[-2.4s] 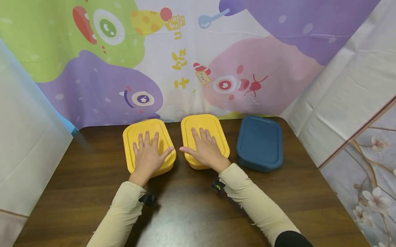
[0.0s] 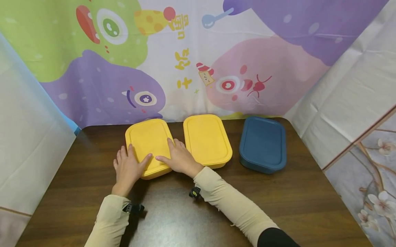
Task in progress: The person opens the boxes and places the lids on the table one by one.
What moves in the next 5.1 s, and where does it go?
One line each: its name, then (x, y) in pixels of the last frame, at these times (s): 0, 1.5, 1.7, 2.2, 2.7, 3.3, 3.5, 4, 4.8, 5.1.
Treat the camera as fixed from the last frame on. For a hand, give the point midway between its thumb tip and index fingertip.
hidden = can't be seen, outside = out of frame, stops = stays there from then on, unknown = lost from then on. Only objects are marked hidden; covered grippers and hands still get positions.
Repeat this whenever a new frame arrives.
yellow plastic lid: (151, 145) (151, 145) (151, 145) (151, 145) (152, 147) (142, 147) (138, 147) (128, 149) stops
yellow plastic box: (157, 174) (155, 174) (155, 174) (155, 175) (155, 176) (144, 177) (140, 177) (128, 179) stops
left hand: (141, 149) (135, 151) (135, 152) (134, 153) (134, 153) (124, 152) (120, 152) (109, 152) stops
right hand: (163, 146) (169, 149) (169, 151) (172, 150) (171, 151) (162, 152) (158, 155) (146, 159) (144, 161) (144, 161)

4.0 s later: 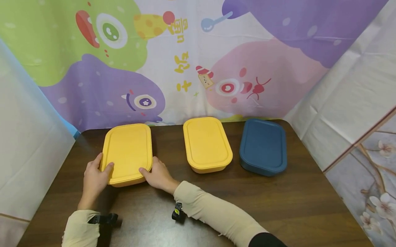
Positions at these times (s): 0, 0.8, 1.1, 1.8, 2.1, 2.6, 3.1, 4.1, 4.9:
yellow plastic box: (127, 183) (126, 184) (127, 184) (127, 185) (127, 185) (127, 185) (128, 184) (136, 182) (139, 181)
left hand: (109, 156) (108, 157) (107, 157) (107, 158) (107, 158) (108, 158) (112, 158) (135, 172) (138, 177)
right hand: (146, 162) (144, 164) (144, 165) (146, 164) (146, 164) (146, 164) (146, 163) (147, 164) (143, 171)

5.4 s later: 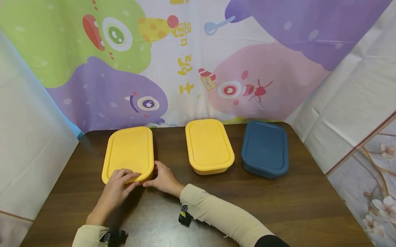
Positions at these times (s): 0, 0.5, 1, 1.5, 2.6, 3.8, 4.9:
yellow plastic lid: (129, 154) (129, 154) (129, 154) (128, 154) (126, 150) (121, 143) (112, 141)
yellow plastic box: (142, 181) (141, 182) (142, 181) (142, 181) (142, 171) (136, 161) (130, 157)
left hand: (141, 177) (140, 177) (140, 177) (139, 176) (134, 168) (123, 160) (106, 158)

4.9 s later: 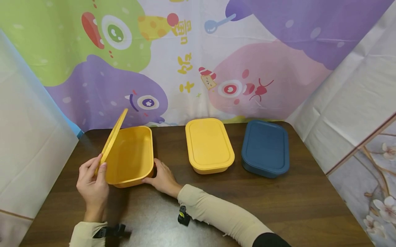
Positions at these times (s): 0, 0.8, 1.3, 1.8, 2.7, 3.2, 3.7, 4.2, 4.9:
yellow plastic lid: (112, 141) (97, 141) (93, 142) (92, 143) (84, 145) (80, 148) (80, 151) (82, 153) (85, 153)
left hand: (106, 157) (86, 155) (78, 155) (77, 156) (65, 157) (61, 159) (61, 162) (63, 164) (67, 164)

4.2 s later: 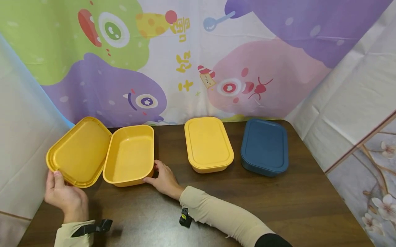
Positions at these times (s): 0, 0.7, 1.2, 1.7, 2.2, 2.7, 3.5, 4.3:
yellow plastic lid: (80, 152) (83, 152) (84, 153) (83, 154) (82, 157) (83, 161) (86, 164) (87, 166)
left hand: (61, 164) (65, 164) (67, 167) (68, 171) (67, 175) (70, 182) (78, 190) (72, 195)

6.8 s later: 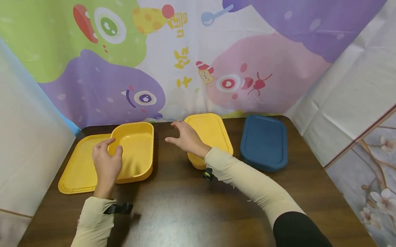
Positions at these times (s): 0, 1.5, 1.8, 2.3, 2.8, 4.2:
left hand: (120, 142) (175, 138) (180, 140) (186, 145) (188, 146) (190, 148)
right hand: (168, 132) (204, 116) (208, 118) (213, 122) (216, 125) (219, 133)

